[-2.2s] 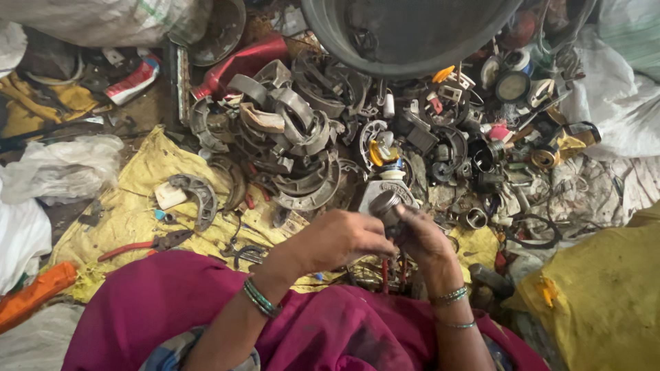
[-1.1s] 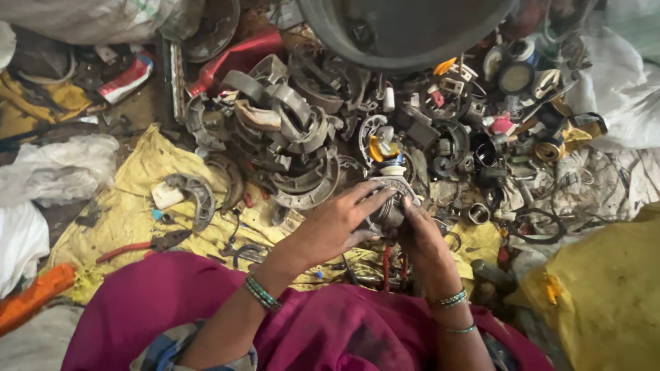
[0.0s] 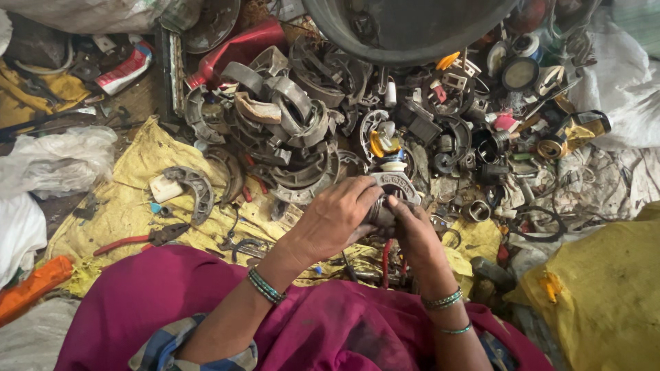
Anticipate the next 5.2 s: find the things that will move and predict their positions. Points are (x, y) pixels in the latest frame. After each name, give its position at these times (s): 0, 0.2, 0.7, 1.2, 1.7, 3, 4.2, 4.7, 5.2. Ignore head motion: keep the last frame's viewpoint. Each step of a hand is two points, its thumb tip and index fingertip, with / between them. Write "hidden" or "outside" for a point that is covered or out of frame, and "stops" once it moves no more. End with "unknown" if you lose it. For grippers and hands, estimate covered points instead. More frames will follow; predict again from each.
small metal piston: (381, 211) (380, 211) (373, 215) (369, 218) (369, 203) (383, 200) (400, 197) (400, 189) (389, 203)
left hand: (370, 230)/(379, 187) (365, 229)/(378, 190) (359, 232)/(371, 187) (355, 236)/(373, 191) (358, 221)/(365, 179) (362, 182)/(367, 177) (373, 226)/(395, 216) (396, 147)/(386, 54) (373, 224)/(389, 177)
right hand: (394, 198)/(383, 207) (390, 202)/(377, 207) (377, 205)/(367, 205) (376, 205)/(365, 205) (388, 201)/(376, 195) (378, 219)/(385, 185) (408, 193)/(396, 188) (412, 191)/(401, 183) (383, 224)/(388, 185)

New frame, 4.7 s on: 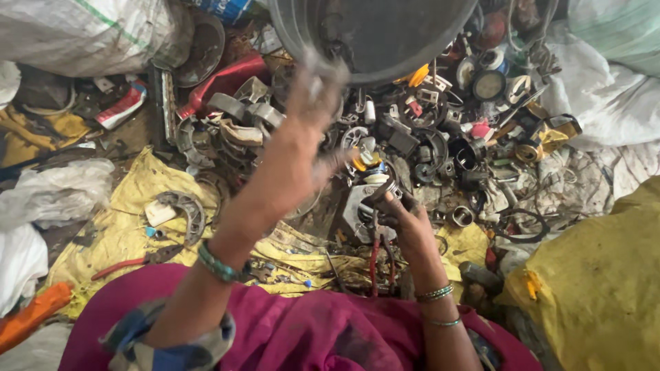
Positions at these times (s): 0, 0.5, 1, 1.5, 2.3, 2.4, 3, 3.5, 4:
small metal piston: (381, 198) (368, 211) (365, 213) (369, 214) (359, 214) (359, 215) (355, 212) (365, 211) (358, 209)
left hand: (357, 157)/(337, 76) (353, 232)/(364, 186) (351, 233)/(358, 193) (366, 238)/(366, 190) (367, 234)/(361, 192) (367, 232)/(361, 193) (362, 213)/(359, 196) (368, 233)/(364, 187) (368, 225)/(357, 190)
right hand: (391, 199)/(382, 192) (364, 231)/(368, 194) (372, 222)/(370, 207) (397, 200)/(379, 207) (386, 204)/(377, 207) (385, 204)/(377, 206) (377, 208)/(370, 205) (384, 196)/(366, 201) (386, 201)/(374, 204)

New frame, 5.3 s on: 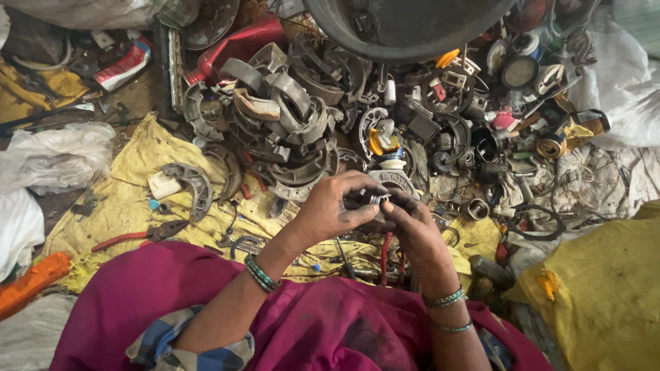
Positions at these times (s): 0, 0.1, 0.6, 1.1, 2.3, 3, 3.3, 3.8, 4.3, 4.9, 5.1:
small metal piston: (370, 204) (370, 204) (371, 207) (371, 211) (381, 201) (380, 209) (378, 211) (378, 211) (380, 202) (381, 209) (383, 209)
left hand: (376, 210)/(380, 189) (375, 208)/(379, 190) (374, 204)/(376, 190) (364, 228)/(365, 195) (387, 224)/(388, 182) (373, 233)/(379, 188) (371, 234)/(375, 188) (370, 233)/(374, 190) (380, 219)/(379, 177) (365, 220)/(376, 187) (368, 212)/(369, 197)
right hand: (388, 205)/(380, 191) (386, 206)/(380, 191) (384, 208)/(376, 193) (373, 213)/(372, 193) (416, 192)/(384, 195) (401, 192)/(389, 204) (395, 193)/(388, 209) (395, 191)/(389, 208) (402, 192)/(395, 197) (397, 192)/(392, 201) (403, 193)/(394, 197)

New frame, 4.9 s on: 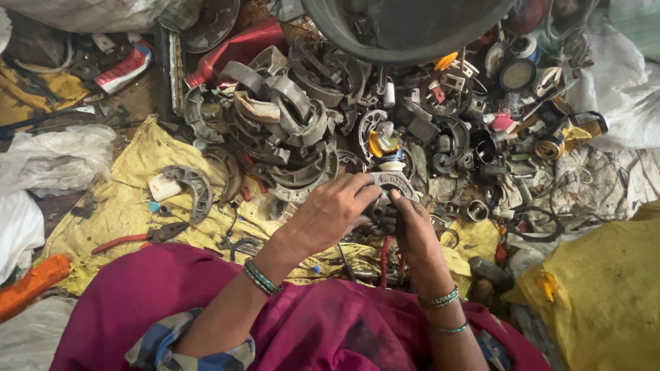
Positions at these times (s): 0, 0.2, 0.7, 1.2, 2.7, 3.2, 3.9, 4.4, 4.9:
small metal piston: (382, 211) (383, 211) (378, 207) (369, 196) (372, 203) (375, 206) (374, 198) (377, 207) (377, 209)
left hand: (366, 222)/(377, 189) (369, 215)/(370, 199) (383, 232)/(396, 184) (379, 208)/(369, 180) (376, 214)/(375, 181) (373, 212)/(370, 189) (383, 224)/(379, 180) (386, 228)/(388, 192) (385, 233)/(387, 192)
right hand: (397, 194)/(392, 203) (404, 196)/(394, 200) (400, 192)/(383, 194) (387, 216)/(377, 184) (391, 202)/(382, 193) (383, 205)/(379, 200) (405, 192)/(385, 196) stops

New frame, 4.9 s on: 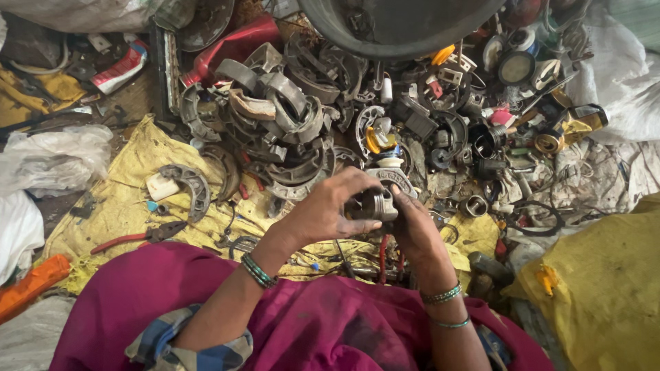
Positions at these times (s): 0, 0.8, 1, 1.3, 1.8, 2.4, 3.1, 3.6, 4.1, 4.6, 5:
left hand: (381, 229)/(382, 188) (375, 223)/(378, 182) (377, 219)/(377, 183) (379, 217)/(376, 182) (383, 206)/(378, 178) (382, 221)/(378, 174) (377, 223)/(381, 177) (365, 222)/(376, 186) (366, 219)/(378, 186) (378, 229)/(383, 183) (382, 224)/(379, 183)

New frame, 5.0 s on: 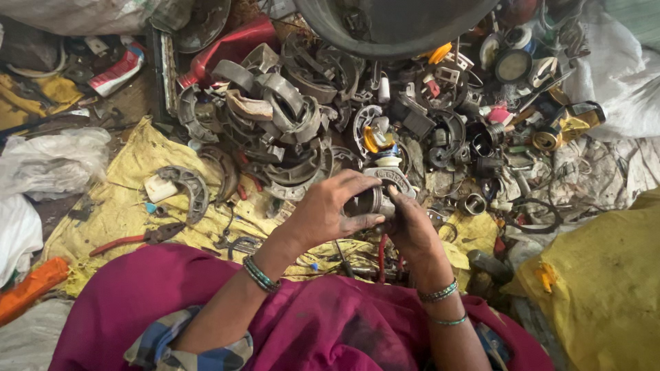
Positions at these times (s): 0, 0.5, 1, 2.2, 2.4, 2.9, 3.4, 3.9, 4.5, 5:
small metal piston: (369, 203) (373, 201) (355, 180) (340, 180) (349, 186) (350, 191) stops
black-handled screwdriver: (344, 265) (344, 265) (344, 265) (403, 207) (394, 210) (397, 220) (398, 213) (397, 221) stops
left hand: (380, 222)/(377, 182) (381, 219)/(381, 182) (357, 188)/(357, 172) (346, 192)/(346, 166) (353, 202)/(350, 169) (359, 210)/(352, 174) (364, 218)/(354, 179) stops
right hand: (397, 191)/(381, 192) (397, 189)/(382, 188) (432, 184)/(430, 179) (405, 217)/(405, 196) (395, 222)/(395, 202) (395, 228)/(396, 211) (398, 225)/(397, 209) (399, 236)/(398, 212) (399, 233)/(394, 210) (404, 237)/(396, 211)

